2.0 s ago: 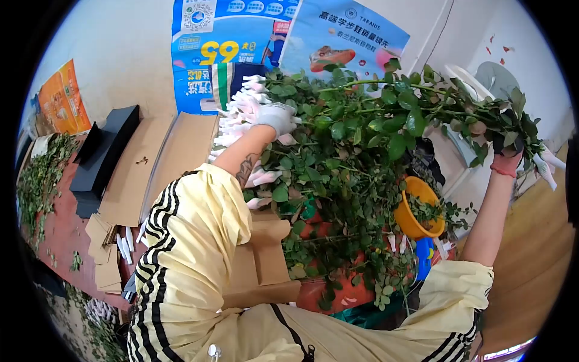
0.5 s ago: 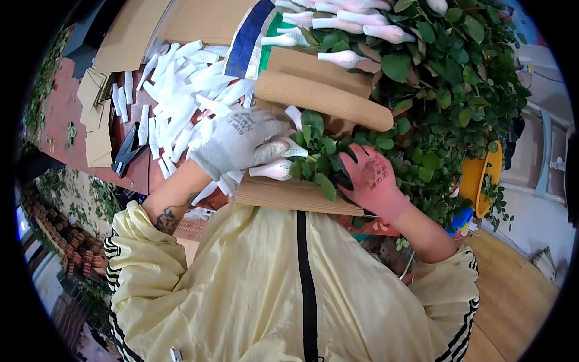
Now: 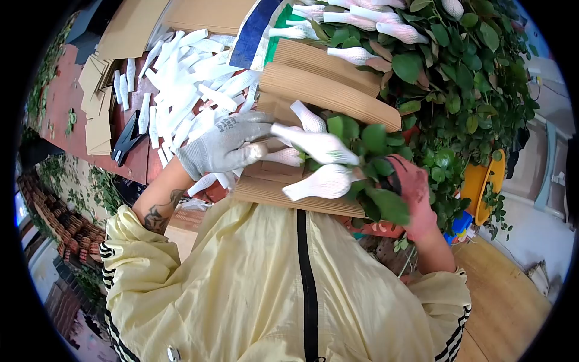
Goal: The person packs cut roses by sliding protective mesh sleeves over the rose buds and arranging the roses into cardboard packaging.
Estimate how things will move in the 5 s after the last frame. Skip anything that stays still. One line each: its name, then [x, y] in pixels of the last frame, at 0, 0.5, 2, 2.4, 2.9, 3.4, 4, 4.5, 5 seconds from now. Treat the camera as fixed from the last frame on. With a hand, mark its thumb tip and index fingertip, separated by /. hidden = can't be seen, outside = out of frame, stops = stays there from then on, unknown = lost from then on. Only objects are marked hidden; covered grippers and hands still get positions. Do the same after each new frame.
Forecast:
bunch of pink roses: [353, 163] [360, 159] [326, 153] [323, 155] [337, 146] [347, 147] [326, 150] [327, 159] [359, 160]
long-stemmed pink rose: hidden hidden [309, 113] [307, 113] [308, 114] [308, 114] [315, 123] [313, 125] [464, 171]
white mesh sleeve: hidden hidden hidden hidden [287, 180] [268, 176] hidden hidden hidden
left hand: [265, 160]/[282, 130] [297, 135]/[302, 122] [289, 165]/[303, 133] [289, 165]/[307, 138] [288, 160]/[306, 136] [283, 157]/[296, 136] [277, 171]/[295, 154] [305, 179]/[323, 137] [299, 172]/[320, 134]
right hand: [375, 187]/[378, 160] [386, 181]/[382, 162] [344, 142]/[343, 121] [345, 151]/[347, 130] [331, 194]/[326, 174] [340, 188]/[335, 174] [341, 145]/[346, 121] [336, 149]/[339, 123] [459, 184]/[484, 174]

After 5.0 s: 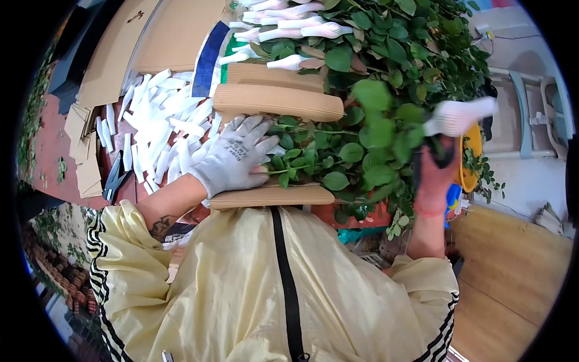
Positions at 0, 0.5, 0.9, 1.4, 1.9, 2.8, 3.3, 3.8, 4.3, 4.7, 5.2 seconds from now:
bunch of pink roses: [317, 152] [327, 153] [324, 153] [283, 137] [283, 137] [283, 137] [283, 137] [283, 137] [283, 137] [321, 136] [341, 153]
open pink rose: [276, 171] [276, 171] [276, 171] [276, 171] [265, 175] [256, 174] [273, 176] [290, 177] [268, 179] [291, 190] [527, 218]
long-stemmed pink rose: [416, 131] [520, 188] [535, 162] [265, 126] stops
left hand: [264, 174]/[275, 137] [264, 176]/[276, 138] [265, 176]/[275, 136] [214, 177]/[219, 152] [212, 166]/[217, 150] [206, 177]/[207, 167] [192, 152]/[192, 143] [199, 154]/[199, 146] [200, 160]/[206, 146] [256, 169]/[270, 153] [255, 179]/[281, 159]
right hand: [417, 146]/[440, 128] [554, 202]/[557, 199] unknown

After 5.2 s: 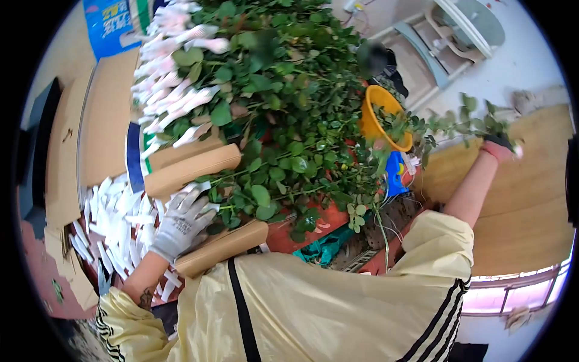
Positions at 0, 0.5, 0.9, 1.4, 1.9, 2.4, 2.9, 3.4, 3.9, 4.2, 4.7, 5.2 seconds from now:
bunch of pink roses: [258, 186] [245, 193] [247, 191] [253, 202] [214, 203] [206, 197] [193, 201] [194, 194] stops
open pink rose: [470, 131] [423, 299] [316, 306] hidden hidden hidden hidden hidden hidden hidden hidden hidden
white mesh sleeve: [192, 223] [192, 223] [192, 223] [192, 223] [192, 223] [198, 223] [193, 238] [197, 238] [197, 239] [195, 238] [198, 238] [174, 243]
white mesh sleeve: hidden hidden hidden hidden [199, 209] [198, 208] [189, 221] [192, 211] stops
left hand: [203, 237]/[213, 213] [206, 232]/[219, 208] [203, 226]/[211, 207] [210, 264]/[210, 245] [207, 258]/[205, 247] [192, 231]/[188, 218] [185, 246]/[186, 234] [181, 244]/[187, 234] [178, 247]/[182, 236] [179, 247]/[181, 237] [181, 249]/[184, 240] [157, 251]/[161, 242]
right hand: [494, 130]/[498, 133] [436, 296]/[448, 285] [314, 312]/[317, 302] [317, 268]/[321, 253] [226, 210]/[221, 199] [226, 210]/[221, 197] [215, 218]/[200, 207] [216, 238]/[205, 223] [217, 236]/[207, 223] [220, 233]/[213, 223] [218, 234]/[205, 221] [217, 236]/[203, 220]

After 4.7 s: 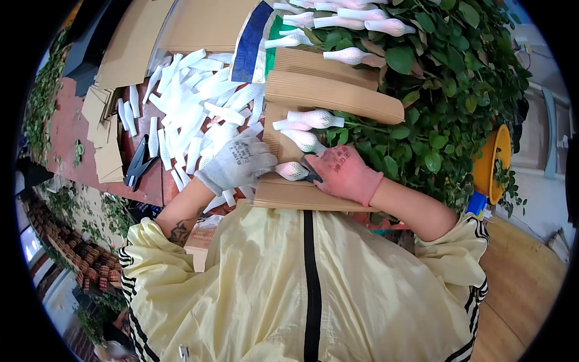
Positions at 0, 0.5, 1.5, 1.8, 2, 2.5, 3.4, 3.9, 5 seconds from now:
bunch of pink roses: [342, 136] [342, 136] [342, 136] [342, 136] [342, 136] [342, 136] [337, 153] [333, 152] [320, 152]
long-stemmed pink rose: [322, 119] [322, 119] [322, 119] [322, 119] [322, 119] [322, 119] [322, 120] [313, 141] [300, 140]
white mesh sleeve: [288, 170] [255, 160] hidden hidden hidden hidden hidden hidden hidden
white mesh sleeve: [303, 140] [303, 140] [283, 148] [287, 156] [290, 156] [288, 156] hidden hidden hidden
white mesh sleeve: hidden hidden hidden hidden hidden [315, 119] [310, 119] [299, 141] [290, 138]
left hand: [261, 173]/[271, 164] [229, 160]/[238, 152] [279, 179]/[288, 175] [275, 178]/[288, 170] [276, 167]/[280, 157] [254, 165]/[261, 156] [288, 179]/[296, 164] [290, 180]/[295, 165] [286, 180]/[293, 168]
right hand: [318, 180]/[310, 158] [314, 181]/[308, 154] [311, 166]/[307, 140] [315, 172]/[309, 148] [315, 172]/[309, 148] [322, 168]/[309, 142] [339, 152]/[341, 125] [333, 158]/[334, 139] [321, 156]/[316, 135]

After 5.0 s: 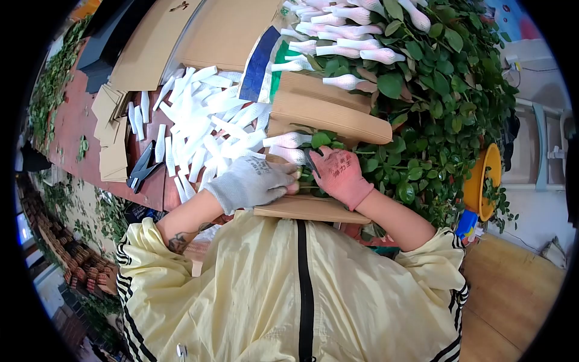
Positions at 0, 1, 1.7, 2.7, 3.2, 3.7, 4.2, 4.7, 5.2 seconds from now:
bunch of pink roses: [317, 165] [317, 167] [315, 169] [313, 168] [313, 170] [312, 172] [317, 172] [327, 189] [346, 170]
long-stemmed pink rose: hidden hidden hidden [423, 22] [423, 22] [423, 22] [423, 22] [423, 22] [439, 21]
white mesh sleeve: hidden hidden hidden hidden hidden hidden hidden [431, 15] [499, 24]
left hand: [284, 191]/[291, 181] [254, 152]/[254, 146] [286, 196]/[296, 177] [290, 191]/[297, 166] [288, 155]/[295, 136] [257, 139]/[265, 131] [294, 193]/[302, 169] [296, 183]/[302, 149] [295, 182]/[300, 152]
right hand: [317, 172]/[313, 153] [317, 164]/[315, 156] [321, 162]/[315, 154] [322, 157]/[316, 142] [320, 163]/[317, 146] [322, 158]/[317, 142] [324, 154]/[316, 140] [341, 167]/[334, 149] [428, 11]/[421, 7]

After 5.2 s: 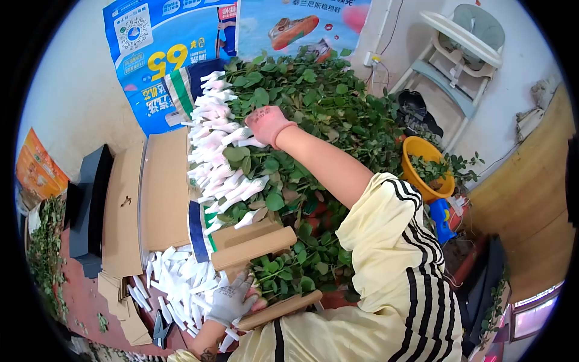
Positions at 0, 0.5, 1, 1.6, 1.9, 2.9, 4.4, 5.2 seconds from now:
bunch of pink roses: [285, 271] [285, 274] [286, 279] [235, 356] [235, 356] [235, 356] [276, 278] [273, 286]
long-stemmed pink rose: [271, 125] [344, 49] [468, 41] [270, 95] [267, 98] [260, 225] [247, 264] [245, 269]
white mesh sleeve: [293, 88] [336, 41] [499, 22] [349, 317] [374, 305] [161, 338] hidden hidden
left hand: [256, 297]/[249, 278] [256, 297]/[250, 278] [253, 297]/[247, 277] [318, 280]/[305, 264] [330, 273]/[324, 253] outside [261, 304]/[250, 281] [246, 296]/[250, 279]
right hand: [258, 128]/[255, 126] [356, 56]/[353, 43] [487, 37]/[490, 25] [343, 184]/[348, 150] [318, 190]/[323, 158] [272, 226]/[246, 210] [263, 268]/[255, 265] [263, 278]/[259, 273]

